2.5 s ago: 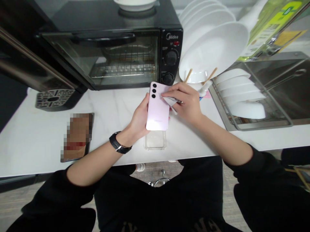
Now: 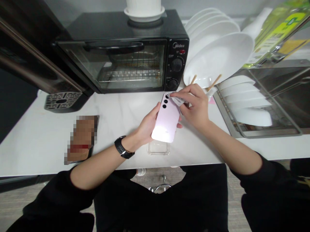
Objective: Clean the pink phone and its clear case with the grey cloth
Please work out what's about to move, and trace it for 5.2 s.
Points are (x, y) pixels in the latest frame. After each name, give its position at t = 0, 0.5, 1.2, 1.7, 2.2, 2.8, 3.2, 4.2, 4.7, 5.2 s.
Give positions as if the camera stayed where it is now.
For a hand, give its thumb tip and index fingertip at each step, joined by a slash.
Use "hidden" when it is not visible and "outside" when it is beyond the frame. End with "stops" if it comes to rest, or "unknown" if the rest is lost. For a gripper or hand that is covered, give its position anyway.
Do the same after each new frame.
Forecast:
pink smartphone: (167, 119) (168, 126) (160, 107) (161, 107) (164, 111) (165, 116) (166, 118) (162, 116) (159, 118) (158, 118)
grey cleaning cloth: (178, 101) (169, 108) (158, 123) (155, 125) (169, 112) (173, 107) (181, 101) (183, 104) (181, 102) (166, 114)
left hand: (161, 101)/(179, 108) (166, 107)/(177, 112) (152, 97)/(170, 96) (152, 97)/(170, 98) (156, 98)/(173, 99) (161, 100)/(178, 111) (164, 101)/(179, 116) (166, 98)/(173, 109) (166, 102)/(171, 114) (162, 107)/(166, 116)
right hand: (179, 99)/(169, 95) (173, 105)/(161, 104) (162, 121)/(154, 125) (162, 123)/(154, 125) (169, 113)/(159, 114) (175, 104)/(163, 105) (174, 104)/(166, 103) (183, 103)/(175, 94) (180, 99)/(171, 94) (168, 114)/(158, 111)

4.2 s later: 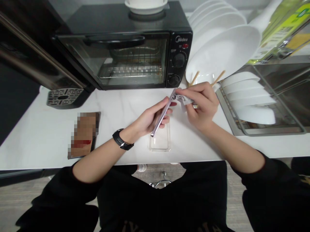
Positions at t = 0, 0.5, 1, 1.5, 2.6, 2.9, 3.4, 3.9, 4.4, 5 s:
grey cleaning cloth: (185, 101) (182, 99) (168, 110) (166, 116) (167, 114) (170, 107) (151, 135) (171, 104) (152, 131) (172, 104)
left hand: (167, 95)/(174, 106) (167, 98)/(173, 111) (164, 104)/(167, 113) (165, 105)/(169, 113) (166, 103)/(169, 114) (166, 102)/(170, 114) (168, 107)/(172, 111) (166, 101)/(170, 112) (167, 103)/(170, 109) (166, 103)/(171, 112)
right hand: (185, 99)/(177, 90) (182, 96)/(173, 90) (169, 110)/(159, 107) (167, 115)/(158, 113) (169, 113)/(159, 110) (173, 107)/(161, 105) (151, 140)/(146, 138) (175, 105)/(163, 102) (152, 136)/(150, 133) (176, 102)/(164, 100)

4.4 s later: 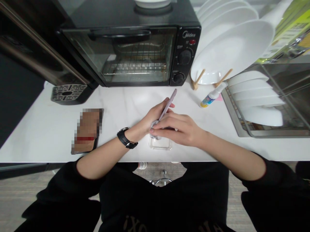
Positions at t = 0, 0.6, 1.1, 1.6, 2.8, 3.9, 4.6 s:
grey cleaning cloth: (156, 130) (177, 102) (163, 118) (163, 118) (168, 113) (162, 118) (157, 125)
left hand: (171, 101)/(174, 108) (169, 101)/(175, 110) (169, 100)/(171, 110) (172, 104)/(172, 109) (169, 101)/(172, 110) (170, 105)/(173, 110) (173, 107)/(174, 109)
right hand: (155, 134)/(153, 131) (181, 100)/(169, 97) (165, 121)/(158, 119) (163, 121)/(160, 118) (169, 114)/(161, 112) (165, 120)/(158, 119) (159, 128)/(154, 126)

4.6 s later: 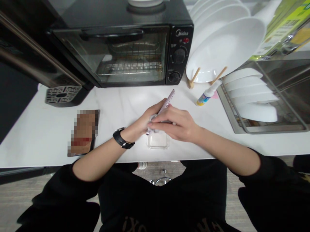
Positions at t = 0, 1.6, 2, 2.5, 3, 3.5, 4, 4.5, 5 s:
pink smartphone: (163, 110) (164, 109) (158, 114) (165, 110) (152, 99) (161, 98) (165, 103) (164, 101) (162, 104)
grey cleaning cloth: (153, 124) (155, 125) (170, 103) (153, 129) (177, 95) (191, 92) (162, 118) (185, 99) (173, 104)
left hand: (170, 106)/(170, 108) (169, 110)/(170, 110) (169, 99)/(171, 110) (171, 113)/(171, 113) (155, 75)/(170, 88) (166, 102)/(177, 87) (173, 114)/(180, 96) (170, 105)/(176, 94) (163, 107)/(174, 99)
right hand: (155, 127)/(150, 126) (155, 129)/(151, 127) (176, 101)/(162, 99) (153, 133)/(149, 129) (185, 96)/(172, 90) (196, 92)/(189, 83) (164, 121)/(155, 120) (195, 98)/(189, 92) (177, 106)/(168, 99)

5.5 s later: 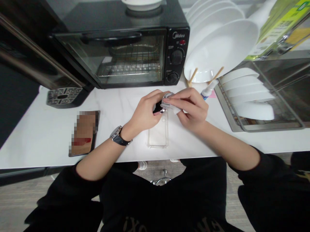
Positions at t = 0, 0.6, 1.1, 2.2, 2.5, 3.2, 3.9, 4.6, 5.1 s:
grey cleaning cloth: (170, 103) (170, 106) (165, 113) (165, 115) (177, 98) (164, 118) (175, 101) (173, 103) (164, 116)
left hand: (163, 108)/(172, 100) (163, 109)/(173, 100) (164, 110)/(175, 97) (168, 112)/(177, 99) (169, 108)/(169, 109) (172, 115)/(177, 101) (166, 109)/(172, 106) (165, 109)/(173, 105) (167, 111)/(176, 99)
right hand: (174, 105)/(165, 101) (174, 107)/(164, 103) (169, 114)/(158, 115) (167, 119)/(159, 118) (180, 99)/(171, 94) (163, 123)/(157, 123) (179, 103)/(170, 97) (177, 104)/(168, 101) (169, 118)/(159, 116)

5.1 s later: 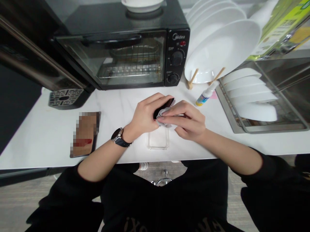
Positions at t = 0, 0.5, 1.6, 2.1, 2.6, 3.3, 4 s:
pink smartphone: (164, 108) (162, 109) (162, 111) (164, 111) (161, 113) (161, 111) (161, 93)
grey cleaning cloth: (164, 118) (166, 114) (175, 104) (161, 125) (173, 106) (171, 107) (186, 97)
left hand: (167, 112)/(176, 100) (165, 112)/(176, 101) (164, 111)/(174, 104) (172, 117)/(176, 103) (164, 113)/(174, 103) (161, 112)/(172, 101) (160, 98)/(144, 70)
right hand: (169, 120)/(159, 119) (172, 115)/(161, 116) (178, 105)/(171, 101) (162, 129)/(156, 129) (179, 107)/(170, 104) (180, 107)/(164, 107) (177, 100)/(176, 89)

